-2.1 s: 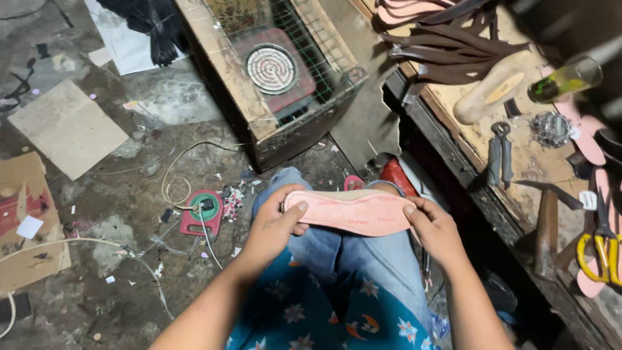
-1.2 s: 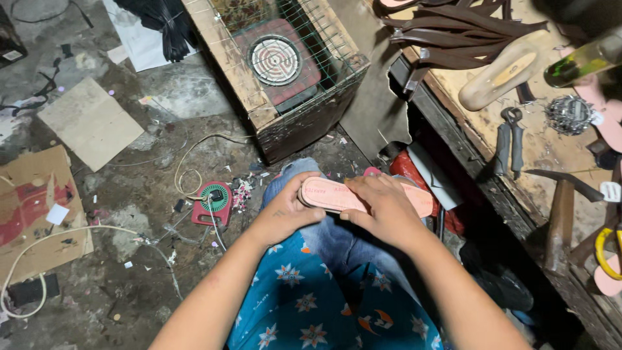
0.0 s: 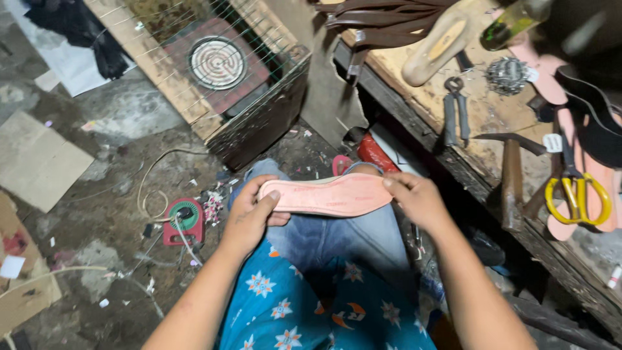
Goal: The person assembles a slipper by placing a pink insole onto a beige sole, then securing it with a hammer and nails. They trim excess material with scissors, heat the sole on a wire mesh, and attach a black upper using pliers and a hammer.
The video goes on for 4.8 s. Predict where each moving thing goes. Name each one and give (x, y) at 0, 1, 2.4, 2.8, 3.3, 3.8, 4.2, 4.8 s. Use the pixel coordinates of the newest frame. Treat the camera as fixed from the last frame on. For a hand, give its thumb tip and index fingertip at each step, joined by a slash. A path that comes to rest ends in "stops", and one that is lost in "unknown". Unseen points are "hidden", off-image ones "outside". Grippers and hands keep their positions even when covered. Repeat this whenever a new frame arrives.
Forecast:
wooden shoe last with pink insole: (327, 196) (320, 195) (318, 187) (320, 187) (322, 186) stops
left hand: (275, 193)/(277, 180) (269, 193)/(270, 180) (274, 194)/(263, 174) (271, 195)/(261, 171) (274, 193)/(263, 170) (274, 194)/(261, 172) (270, 190)/(267, 176) (274, 188)/(265, 168)
right hand: (387, 183)/(386, 177) (470, 80)/(475, 76) (294, 187)/(287, 179) (262, 187)/(262, 183) (259, 186)/(259, 183) (252, 196)/(257, 190) (255, 196)/(257, 189) (250, 193)/(255, 186)

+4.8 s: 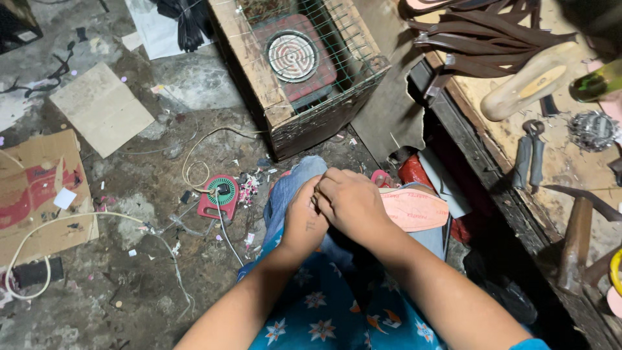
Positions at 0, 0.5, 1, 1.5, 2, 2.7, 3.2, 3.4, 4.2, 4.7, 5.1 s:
wooden shoe last with pink insole: (387, 206) (376, 206) (379, 203) (379, 204) (383, 204) (386, 201) (402, 241) (403, 244) (410, 248) (379, 202) (376, 207)
hammer with wooden handle: (577, 233) (575, 227) (552, 227) (355, 216) (362, 212) (564, 239) (607, 254) stops
left hand: (333, 197)/(328, 177) (331, 199)/(327, 177) (335, 196)/(328, 176) (333, 192)/(315, 172) (335, 195)/(316, 168) (387, 225)/(424, 187) (372, 203)/(421, 219) (369, 201)/(416, 212) (412, 265)/(432, 238) (384, 222)/(421, 196) (409, 251)/(423, 215)
right hand: (315, 197)/(321, 192) (524, 235)/(566, 219) (522, 246)/(563, 235) (359, 240)/(368, 222) (366, 241)/(370, 219) (544, 257)/(583, 247) (458, 236)/(471, 189) (438, 209)/(449, 166) (447, 209)/(447, 186) (427, 242)/(435, 217) (424, 248)/(434, 227)

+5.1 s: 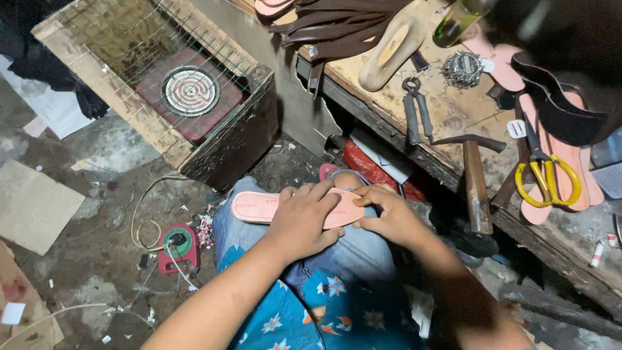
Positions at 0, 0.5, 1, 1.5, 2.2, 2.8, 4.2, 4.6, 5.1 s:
left hand: (337, 238)/(337, 200) (342, 234)/(348, 204) (343, 233)/(349, 201) (345, 234)/(350, 203) (345, 233)/(350, 200) (346, 236)/(350, 204) (348, 229)/(348, 204) (345, 220)/(347, 204) (346, 214)/(348, 208)
right hand: (357, 227)/(359, 205) (440, 126)/(442, 122) (427, 91)/(429, 91) (429, 90)/(431, 86) (432, 82)/(429, 81) (433, 100)/(436, 96) (361, 212)/(361, 200) (352, 218)/(352, 208) (352, 214)/(358, 197)

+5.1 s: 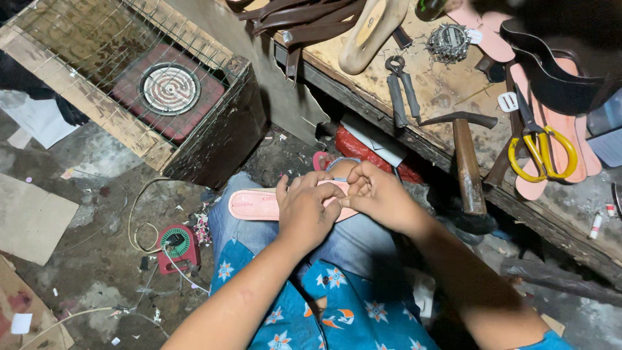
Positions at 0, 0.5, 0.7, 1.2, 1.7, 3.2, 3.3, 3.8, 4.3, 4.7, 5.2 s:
wooden shoe last with pink insole: (294, 203) (295, 204) (295, 203) (295, 203) (295, 202) (295, 203) (294, 203) (291, 188) (292, 220) (246, 230) (244, 234)
hammer with wooden handle: (466, 159) (463, 152) (473, 151) (395, 231) (395, 226) (374, 227) (383, 222) (444, 176) (458, 147) stops
left hand: (337, 205)/(339, 198) (340, 202)/(337, 201) (341, 203)/(337, 202) (340, 204)/(337, 204) (340, 204)/(337, 203) (345, 224)/(332, 179) (345, 223)/(331, 178) (319, 207)/(332, 178) (290, 188)/(290, 163) (238, 190)/(243, 175) (239, 195)/(241, 175)
right hand: (345, 203)/(349, 186) (441, 179)/(472, 151) (463, 174)/(486, 148) (388, 253)/(395, 233) (389, 249)/(404, 224) (378, 251)/(387, 238) (382, 247)/(397, 234) (442, 206)/(464, 181) (448, 170)/(475, 149) (531, 151)/(538, 146) (521, 161)/(541, 153)

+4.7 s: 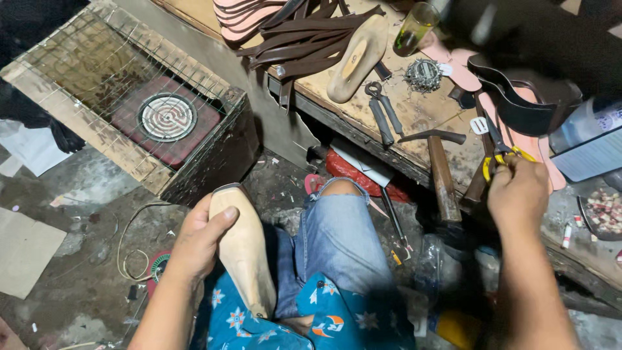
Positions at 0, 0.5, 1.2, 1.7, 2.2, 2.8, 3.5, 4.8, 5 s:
wooden shoe last with pink insole: (242, 249) (240, 252) (280, 252) (283, 254) (290, 252) (271, 260) (259, 276) (253, 252) (251, 239)
yellow-handled scissors: (502, 151) (502, 156) (314, 227) (325, 225) (332, 225) (338, 234) (342, 249) (440, 147) (465, 145)
left hand: (235, 210)/(239, 196) (236, 214)/(237, 196) (268, 202)/(277, 179) (272, 207)/(287, 184) (284, 212)/(297, 188) (288, 244)/(301, 220) (289, 272)/(303, 247) (252, 238)/(265, 207) (240, 224)/(255, 202)
right hand: (503, 169)/(509, 164) (494, 178)/(512, 171) (312, 264)/(323, 215) (320, 253)/(329, 218) (319, 261)/(339, 220) (328, 284)/(348, 237) (348, 291)/(349, 252) (437, 169)/(464, 156) (463, 162)/(490, 155)

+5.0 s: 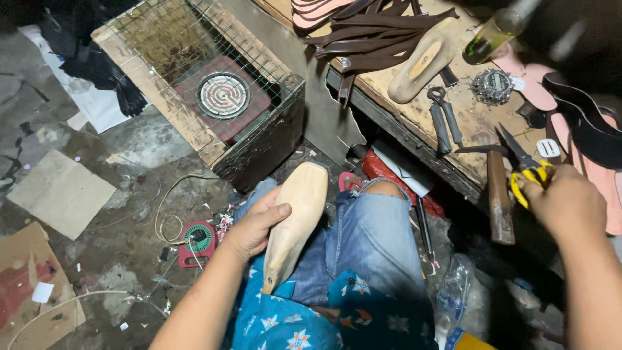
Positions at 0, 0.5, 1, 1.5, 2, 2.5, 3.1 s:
wooden shoe last with pink insole: (294, 224) (313, 234) (321, 218) (142, 163) (211, 109) stops
left hand: (288, 208)/(302, 189) (300, 217)/(313, 215) (277, 265)/(289, 229) (145, 193)/(148, 186) (196, 134)/(203, 130) (205, 130)/(207, 126) (203, 128)/(205, 123)
right hand: (521, 184)/(555, 182) (447, 197)/(448, 181) (376, 177)/(369, 181) (368, 191)/(373, 180) (385, 192)/(388, 186) (393, 194)/(396, 187) (390, 194)/(393, 188)

